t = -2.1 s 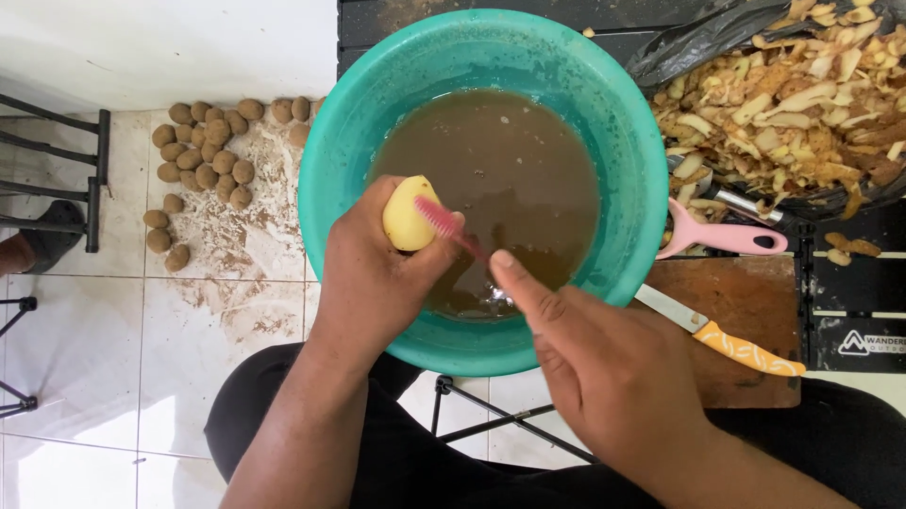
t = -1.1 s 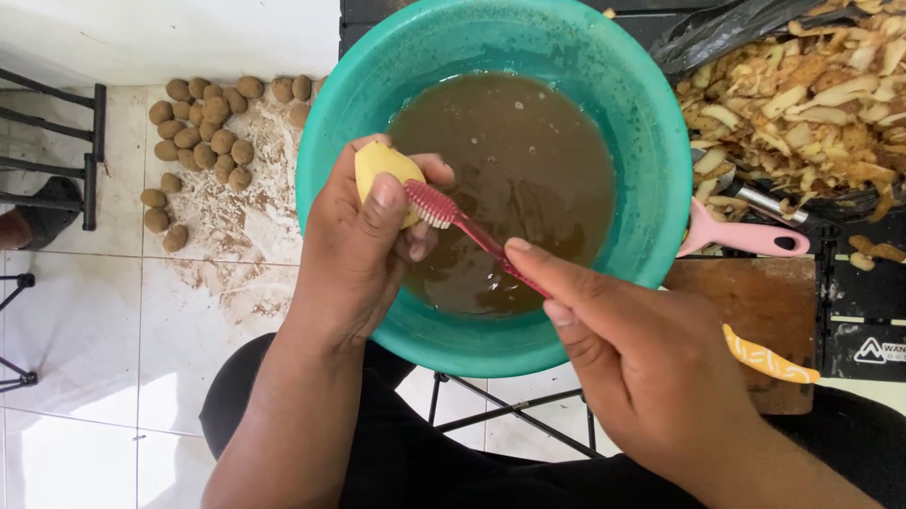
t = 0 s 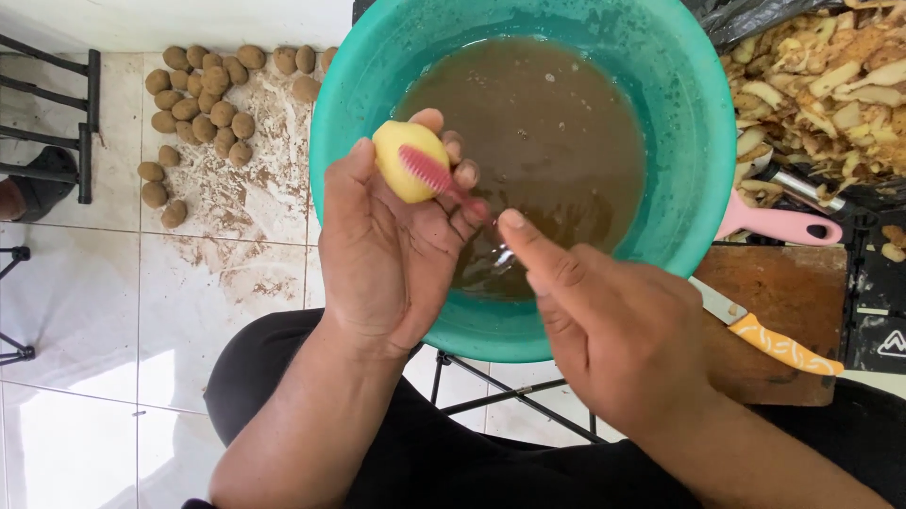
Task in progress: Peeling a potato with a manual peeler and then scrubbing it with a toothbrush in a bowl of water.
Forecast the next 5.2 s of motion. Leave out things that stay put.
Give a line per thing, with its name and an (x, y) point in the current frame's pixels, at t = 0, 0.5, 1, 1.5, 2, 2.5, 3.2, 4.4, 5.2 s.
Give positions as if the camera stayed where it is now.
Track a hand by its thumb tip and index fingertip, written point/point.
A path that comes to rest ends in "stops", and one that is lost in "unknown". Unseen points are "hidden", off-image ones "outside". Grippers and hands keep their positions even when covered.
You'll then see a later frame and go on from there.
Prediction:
peeled yellow potato: (411, 161) (418, 163) (435, 157) (420, 159) (433, 161) (403, 164) (400, 178) (409, 157) (426, 160)
red-pink toothbrush: (487, 219) (505, 209) (514, 209) (498, 217) (489, 235) (495, 219) (463, 242) (489, 212) (499, 218)
left hand: (366, 145)/(436, 120) (374, 130)/(421, 102) (393, 138)/(436, 98) (368, 136)/(430, 93) (390, 143)/(421, 111) (322, 135)/(410, 104) (339, 128)/(397, 131) (365, 136)/(404, 91) (362, 124)/(438, 100)
right hand: (541, 272)/(514, 222) (555, 262)/(528, 212) (562, 261)/(536, 212) (550, 266)/(521, 219) (539, 287)/(510, 234) (544, 274)/(520, 222) (516, 296)/(488, 240) (539, 269)/(516, 212) (547, 281)/(523, 215)

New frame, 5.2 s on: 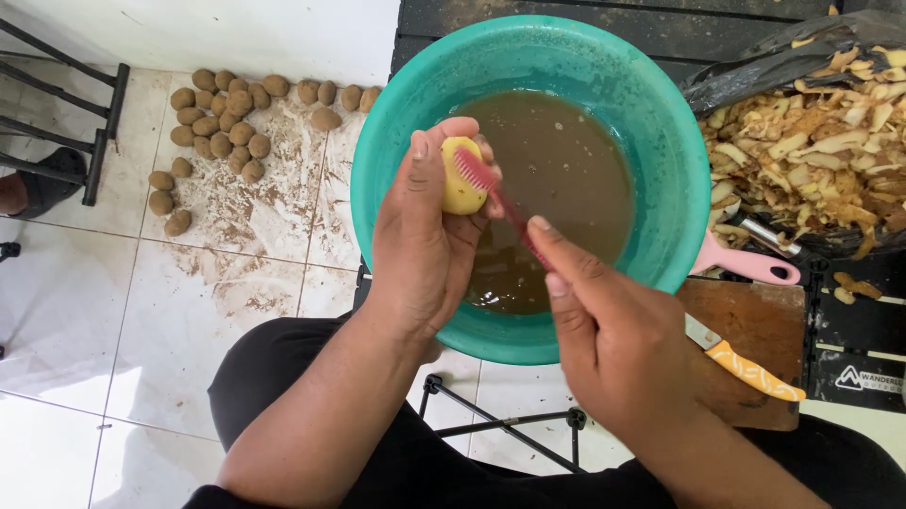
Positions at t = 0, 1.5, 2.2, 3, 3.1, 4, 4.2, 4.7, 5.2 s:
peeled yellow potato: (462, 175) (534, 221) (548, 235) (553, 238) (554, 239) (556, 241) (555, 242) (550, 239) (521, 222)
red-pink toothbrush: (518, 226) (520, 257) (517, 289) (513, 293) (518, 291) (514, 293) (539, 291) (520, 308) (902, 149)
left hand: (417, 140)/(473, 129) (519, 184)/(557, 191) (539, 202)/(570, 210) (548, 213)/(568, 212) (546, 213)/(571, 214) (549, 216)/(571, 222) (545, 214)/(570, 215) (539, 205)/(570, 211) (502, 181)/(539, 184)
right hand: (556, 281)/(539, 226) (554, 265)/(547, 233) (568, 257)/(554, 261) (567, 262)/(551, 261) (566, 263)/(555, 266) (566, 264)/(554, 268) (559, 265)/(572, 259) (560, 263)/(549, 255) (806, 165)/(835, 184)

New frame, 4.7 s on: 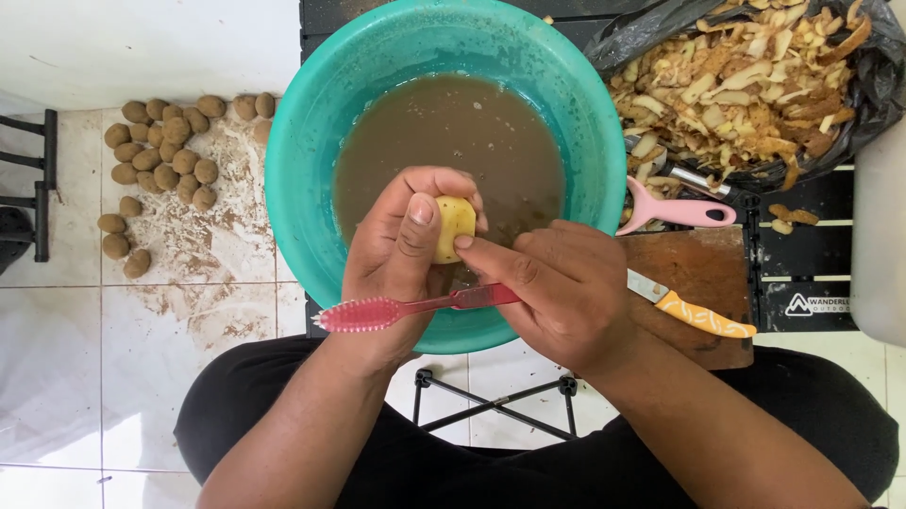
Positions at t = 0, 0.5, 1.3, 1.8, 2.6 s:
peeled yellow potato: (452, 229) (428, 214) (382, 192) (339, 179) (359, 183)
red-pink toothbrush: (444, 301) (780, 79) (453, 218) (483, 258) (478, 182)
left hand: (427, 198)/(472, 196) (395, 178)/(443, 172) (333, 163)/(385, 145) (292, 160)/(329, 134) (303, 152)/(360, 134)
right hand: (479, 249)/(464, 243) (699, 110)/(726, 125) (505, 256)/(472, 213) (502, 279)/(477, 256) (510, 213)/(494, 177)

